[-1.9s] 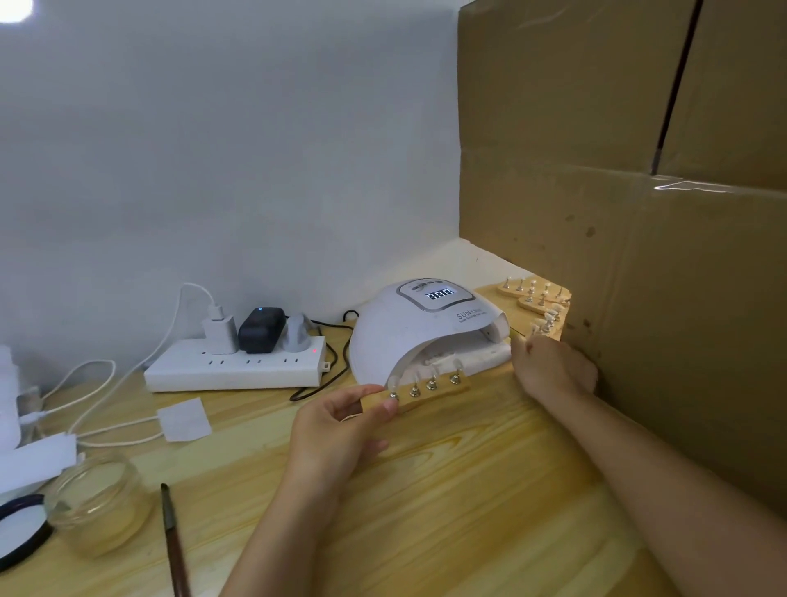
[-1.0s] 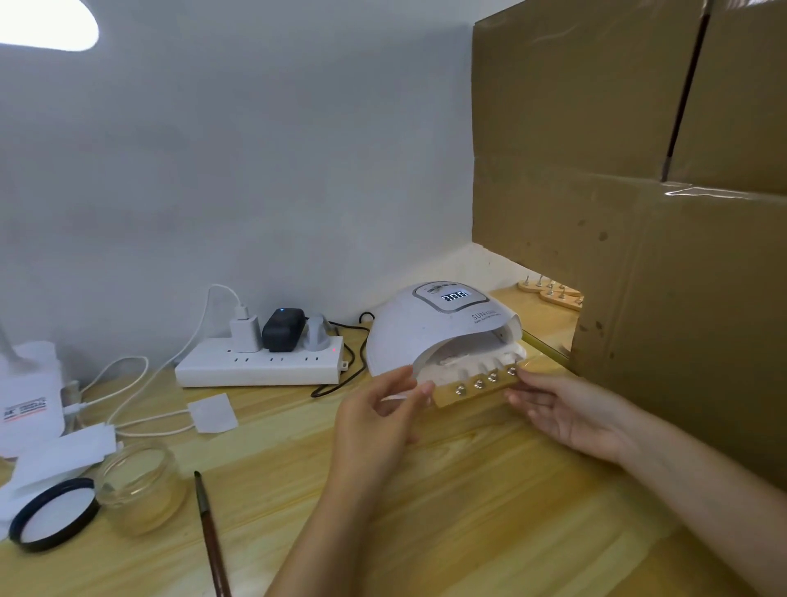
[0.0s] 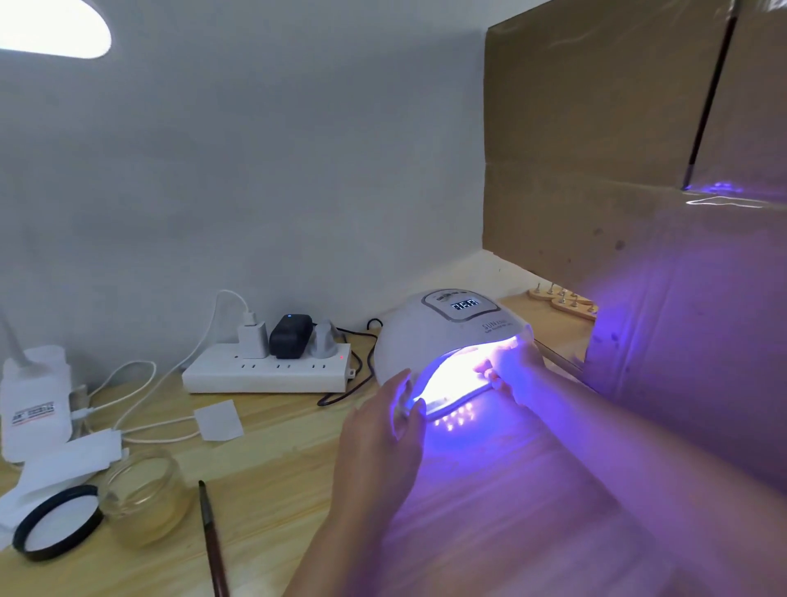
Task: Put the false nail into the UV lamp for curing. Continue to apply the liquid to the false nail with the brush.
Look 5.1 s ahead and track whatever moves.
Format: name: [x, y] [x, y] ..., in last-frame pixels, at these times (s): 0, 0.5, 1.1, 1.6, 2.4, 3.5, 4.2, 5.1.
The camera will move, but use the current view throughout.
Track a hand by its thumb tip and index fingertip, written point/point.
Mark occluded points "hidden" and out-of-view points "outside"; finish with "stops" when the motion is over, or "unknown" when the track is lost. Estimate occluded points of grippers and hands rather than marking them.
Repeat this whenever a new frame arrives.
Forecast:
wooden false nail stand: hidden hidden hidden outside outside outside [136, 593] outside
brown-handled nail brush: [211, 544] [211, 544] [211, 544] [211, 544] [244, 579] [273, 365] [279, 394] [201, 388]
left hand: [418, 399]/[412, 362] [402, 407]/[407, 367] [396, 402]/[404, 365] [350, 385]/[353, 355] outside outside outside outside
right hand: [497, 353]/[495, 353] [475, 296]/[450, 289] [471, 298]/[441, 287] [419, 378]/[408, 392] [149, 549]/[201, 572] [219, 424]/[187, 407] [199, 373]/[185, 421] [109, 415]/[134, 436]

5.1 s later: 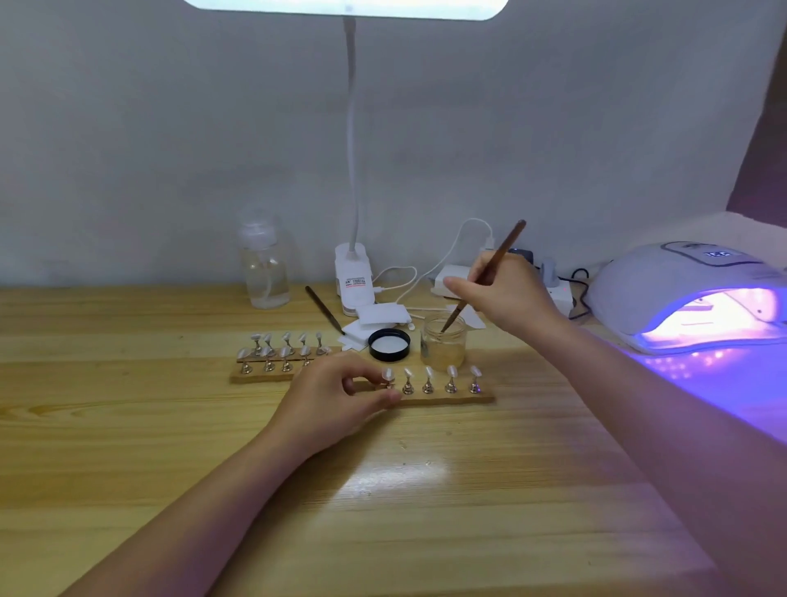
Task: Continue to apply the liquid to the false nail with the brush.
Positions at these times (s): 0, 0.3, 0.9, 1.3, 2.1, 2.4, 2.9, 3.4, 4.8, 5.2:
brown-handled nail brush: [484, 276] [512, 280] [551, 287] [491, 382] [494, 402] [491, 401] [482, 399] [497, 398] [486, 393] [480, 392]
left hand: [402, 394]/[398, 380] [394, 388]/[398, 382] [397, 390]/[398, 382] [391, 379]/[391, 375] stops
right hand: [444, 275]/[466, 288] [469, 273]/[492, 288] [499, 254]/[520, 285] [436, 348]/[423, 343] [441, 352]/[421, 396] [430, 357]/[417, 396] [423, 358]/[412, 380] [447, 349]/[420, 394] [447, 346]/[418, 397] [441, 351]/[413, 383]

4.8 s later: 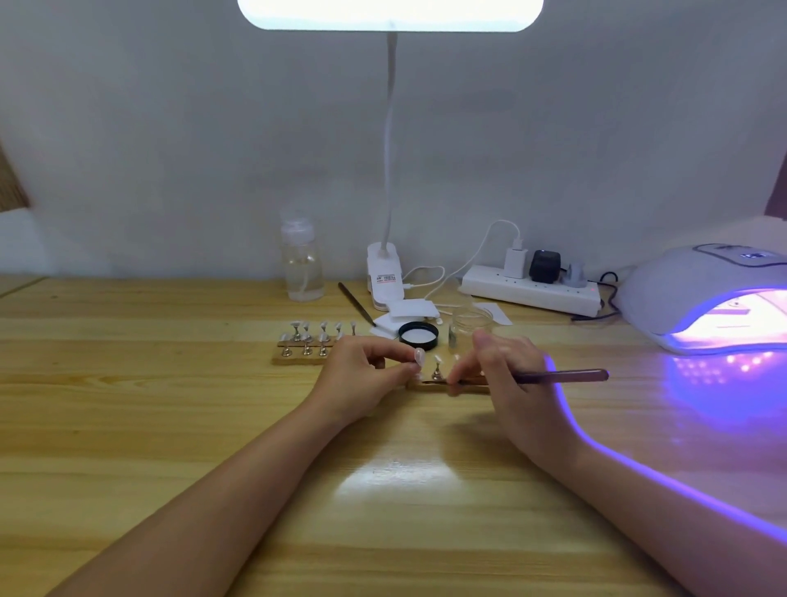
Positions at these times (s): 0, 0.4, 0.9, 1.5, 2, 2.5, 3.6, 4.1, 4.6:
right hand: [479, 328]/[449, 378] [473, 332]/[445, 365] [478, 329]/[449, 372] [464, 330]/[445, 364] [471, 332]/[450, 372] [473, 334]/[443, 373] [467, 334]/[443, 380] [459, 333]/[438, 372] [458, 335]/[443, 368]

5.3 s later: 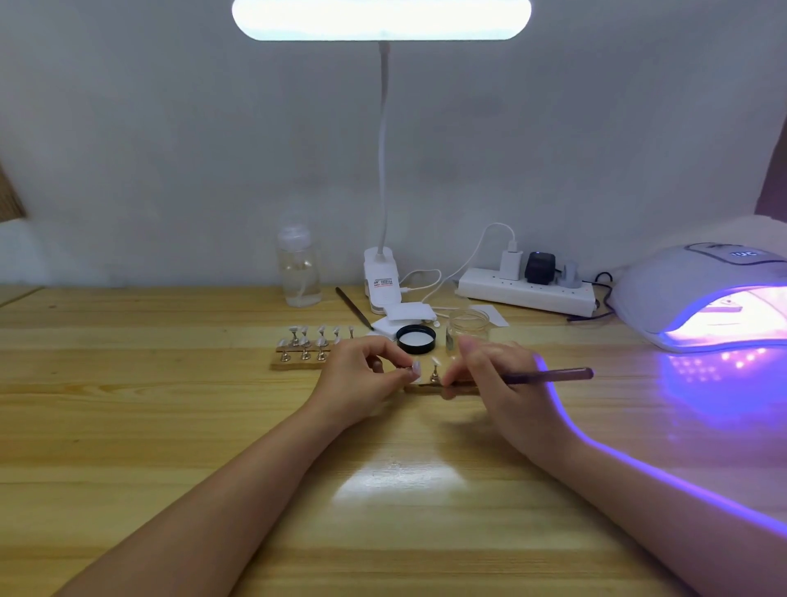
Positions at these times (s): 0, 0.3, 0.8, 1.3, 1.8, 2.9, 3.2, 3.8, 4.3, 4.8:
left hand: [420, 370]/[414, 369] [420, 369]/[417, 367] [419, 370]/[418, 367] [421, 369]/[418, 365] [422, 370]/[416, 370] [419, 371]/[415, 369] [419, 371]/[414, 369] [419, 370]/[415, 367] [419, 363]/[421, 356] [418, 368]/[424, 356]

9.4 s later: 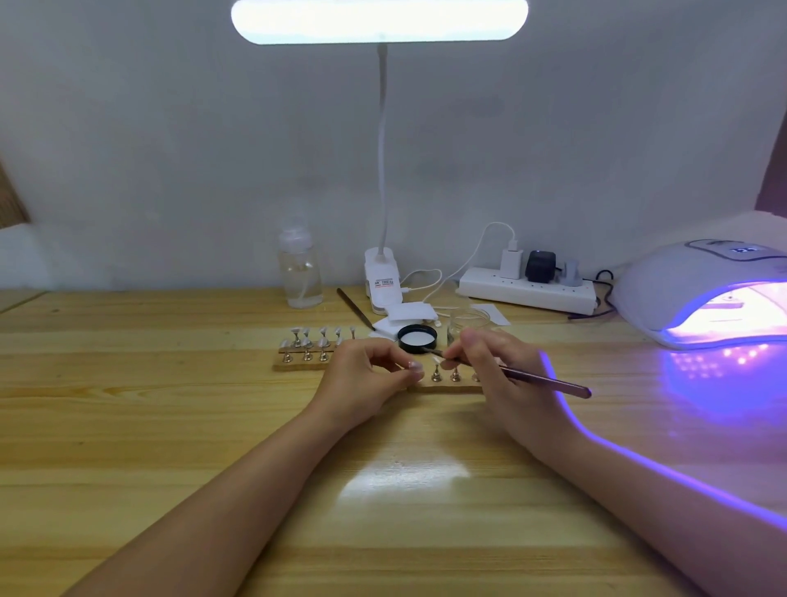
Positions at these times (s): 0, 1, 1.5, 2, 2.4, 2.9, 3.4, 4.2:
right hand: [459, 328]/[444, 363] [460, 337]/[438, 371] [457, 334]/[437, 367] [452, 335]/[440, 378] [450, 337]/[438, 372] [442, 347]/[438, 375] [449, 338]/[442, 384] [443, 341]/[439, 371]

